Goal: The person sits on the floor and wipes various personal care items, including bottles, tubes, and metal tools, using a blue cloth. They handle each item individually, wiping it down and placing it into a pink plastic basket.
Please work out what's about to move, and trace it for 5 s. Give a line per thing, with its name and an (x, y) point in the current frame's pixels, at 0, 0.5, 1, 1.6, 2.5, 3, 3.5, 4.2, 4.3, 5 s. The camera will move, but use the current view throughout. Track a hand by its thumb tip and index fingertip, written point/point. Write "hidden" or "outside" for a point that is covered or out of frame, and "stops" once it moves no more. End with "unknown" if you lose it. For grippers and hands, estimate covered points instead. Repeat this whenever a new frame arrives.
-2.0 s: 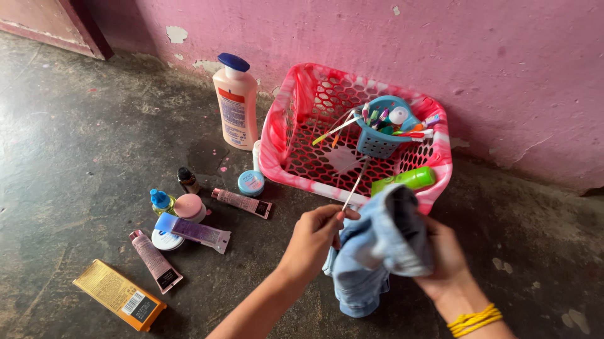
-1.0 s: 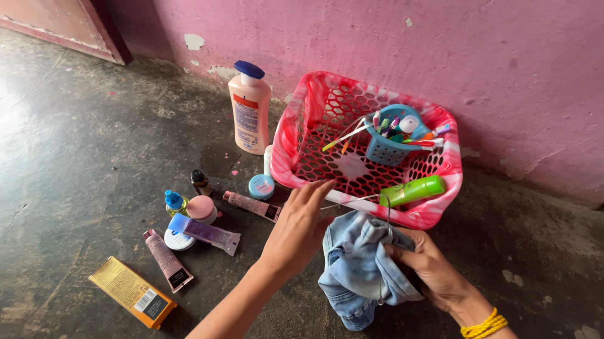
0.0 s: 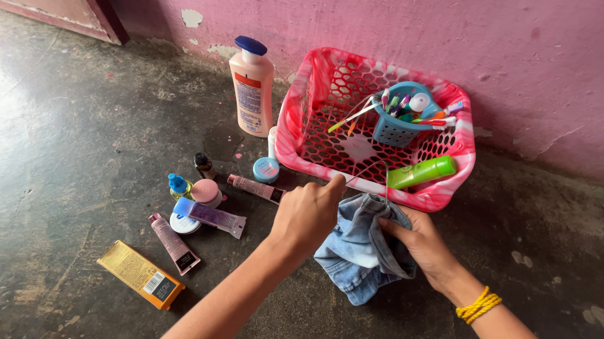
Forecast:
blue denim cloth: (363, 247) (362, 249) (368, 236) (366, 249) (369, 241) (368, 243) (363, 243) (379, 235) (376, 240) (357, 224)
metal tongue cleaner: (368, 171) (308, 115) (384, 189) (377, 177) (373, 157) (370, 172) (356, 149) (336, 134) (333, 132) (313, 118)
left hand: (338, 192)/(337, 190) (316, 157)/(316, 159) (370, 241)/(366, 199) (335, 200)/(335, 172) (342, 168)/(338, 177) (338, 189)/(340, 191) (339, 165)/(334, 173) (287, 155)/(294, 168) (278, 149)/(281, 158) (297, 139)/(299, 147)
right hand: (380, 220)/(368, 213) (400, 228)/(386, 224) (381, 215)/(369, 209) (388, 215)/(376, 208) (394, 194)/(380, 195) (389, 199)/(372, 200) (381, 200)/(365, 199) (420, 189)/(404, 187) (412, 204)/(401, 189) (370, 128)/(348, 140)

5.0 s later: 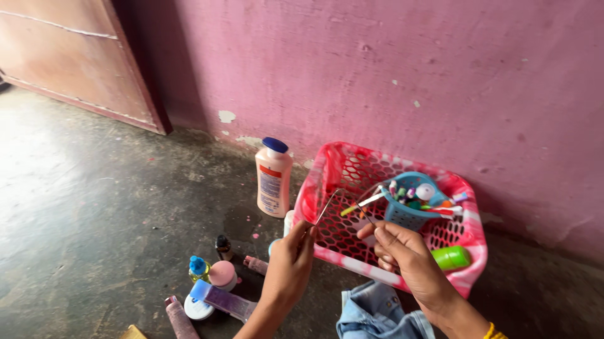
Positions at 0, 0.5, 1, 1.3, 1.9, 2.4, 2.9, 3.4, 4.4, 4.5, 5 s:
blue denim cloth: (377, 315) (377, 315) (377, 315) (377, 315) (377, 315) (377, 315) outside outside outside outside outside
metal tongue cleaner: (327, 205) (375, 166) (387, 180) (381, 194) (367, 194) (364, 200) stops
purple tube with blue cap: (224, 300) (224, 300) (224, 300) (224, 300) (224, 300) (224, 300) (224, 300) (226, 316) (313, 309) (312, 311) (308, 328)
left hand: (313, 233)/(315, 239) (303, 223)/(283, 201) (293, 227)/(293, 219) (292, 235)/(297, 234) (302, 251)/(305, 248) (283, 308)/(284, 304) (192, 315)/(183, 303) (205, 296)/(179, 300) (318, 321)/(313, 300) (316, 326)/(311, 303) (296, 318)/(289, 296)
right hand: (380, 227)/(360, 236) (357, 175)/(349, 171) (366, 187)/(361, 183) (369, 189)/(365, 186) (351, 189)/(353, 192) (406, 295)/(414, 271) (396, 302)/(401, 316) (338, 337)/(332, 333) outside/(330, 300) outside/(329, 302) outside/(363, 315)

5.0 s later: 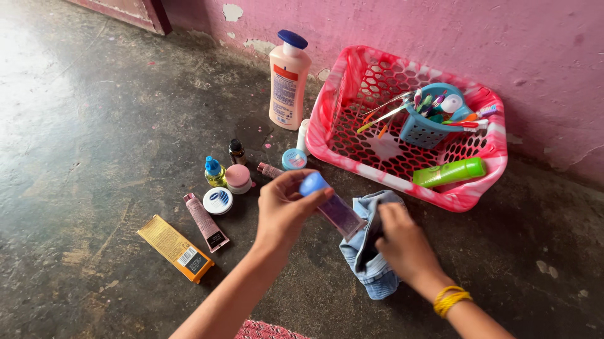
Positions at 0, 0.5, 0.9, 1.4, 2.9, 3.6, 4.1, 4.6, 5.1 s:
blue denim cloth: (373, 245) (368, 245) (380, 272) (380, 254) (367, 249) (375, 251) (373, 251) (389, 272) (389, 278)
purple tube with blue cap: (332, 204) (332, 241) (324, 258) (334, 251) (350, 210) (373, 214) (354, 218) (304, 221) (301, 219)
left hand: (326, 189)/(317, 174) (325, 178)/(349, 221) (348, 178)/(353, 207) (382, 247)/(365, 223) (354, 224)/(341, 203) (361, 232)/(361, 200) (377, 233)/(371, 229) (364, 223)/(368, 207) (364, 210)/(362, 206)
right hand: (380, 233)/(384, 198) (360, 197)/(365, 182) (351, 189)/(353, 177) (367, 176)/(365, 190) (384, 214)/(383, 203) (397, 198)/(387, 184) (387, 213)/(389, 192) (402, 178)/(398, 197) (389, 183)/(383, 201)

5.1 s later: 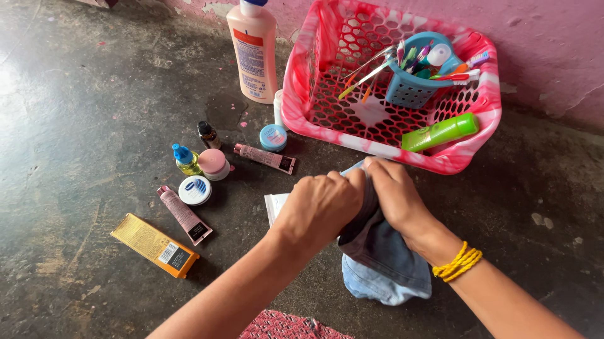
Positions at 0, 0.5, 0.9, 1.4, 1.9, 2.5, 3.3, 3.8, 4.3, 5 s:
blue denim cloth: (382, 250) (418, 224) (338, 212) (361, 232) (346, 219) (364, 239) (372, 226) (395, 222) (506, 221) (406, 228)
purple tube with blue cap: (279, 206) (315, 192) (305, 133) (330, 198) (300, 173) (298, 154) (334, 185) (307, 177) (340, 186) (368, 198)
left hand: (344, 191)/(341, 187) (311, 142)/(336, 150) (293, 127)/(340, 125) (309, 139)/(338, 135) (285, 137)/(318, 148) (319, 132)/(326, 127) (311, 127)/(327, 132) (283, 112)/(289, 127) (322, 138)/(344, 141) (354, 150)/(377, 160)
right hand: (369, 158)/(364, 178) (448, 134)/(432, 144) (325, 205)/(314, 166) (322, 145)/(313, 113) (340, 218)/(314, 189) (316, 164)/(308, 119) (369, 154)/(366, 123) (438, 196)/(415, 189) (468, 180)/(449, 164) (373, 174)/(372, 164)

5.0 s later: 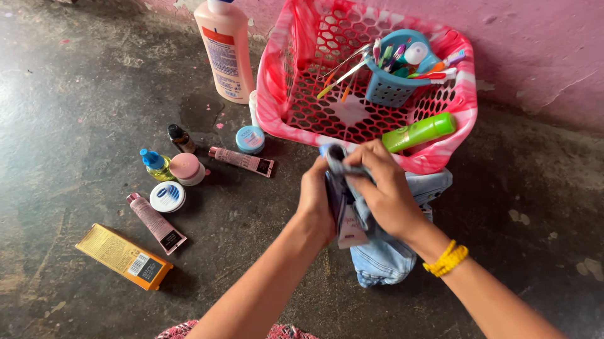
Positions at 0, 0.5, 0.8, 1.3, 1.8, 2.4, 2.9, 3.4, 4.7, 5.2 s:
blue denim cloth: (387, 231) (392, 221) (388, 213) stops
purple tube with blue cap: (343, 205) (281, 164) (264, 147) (257, 125) (332, 102) (329, 124) stops
pink tube with black end: (242, 161) (242, 161) (242, 161) (242, 161) (242, 161) (242, 161) (242, 161) (242, 161) (210, 194) (211, 212)
left hand: (330, 152)/(354, 162) (284, 138)/(274, 118) (261, 130)/(248, 114) (257, 108)/(238, 103) (261, 116)/(251, 102) (243, 128)/(243, 127) (225, 140)/(225, 136) (177, 168)/(177, 164) (236, 189)/(241, 194) (247, 195)/(246, 204)
right hand: (349, 179)/(347, 168) (364, 228)/(357, 213) (346, 218)/(344, 189) (290, 149)/(282, 125) (338, 130)/(341, 100) (348, 139)/(345, 115) (333, 117)/(330, 102) (243, 179)/(232, 167) (252, 217)/(249, 205) (356, 191)/(373, 177)

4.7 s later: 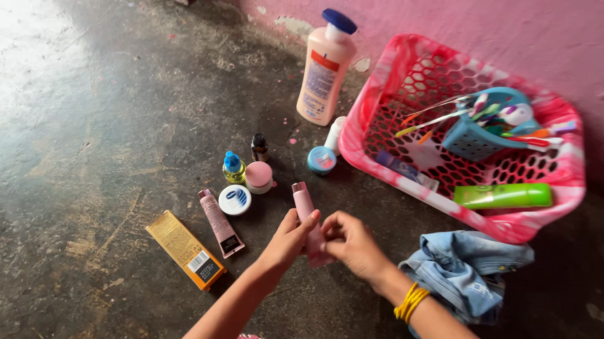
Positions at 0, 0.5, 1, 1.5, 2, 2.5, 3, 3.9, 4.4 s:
blue denim cloth: (462, 275) (462, 275) (462, 275) (549, 309) (443, 303) (443, 303) (458, 287) (441, 305) (445, 305)
pink tube with black end: (310, 224) (328, 237) (365, 257) (358, 246) (348, 244) (364, 244) (389, 274) (406, 313) (404, 268)
left hand: (313, 215)/(313, 220) (336, 230)/(330, 237) (374, 259)/(364, 259) (371, 246)/(361, 249) (361, 247)/(349, 249) (366, 246)/(360, 255) (401, 254)/(399, 280) (440, 283)/(403, 307) (411, 284)/(385, 262)
right hand: (323, 247)/(322, 234) (443, 250)/(464, 240) (505, 260)/(529, 250) (602, 266)/(599, 254) (429, 291)/(423, 272) (376, 288)/(368, 246) (496, 233)/(475, 229) (460, 254)/(447, 269) (479, 225)/(488, 209)

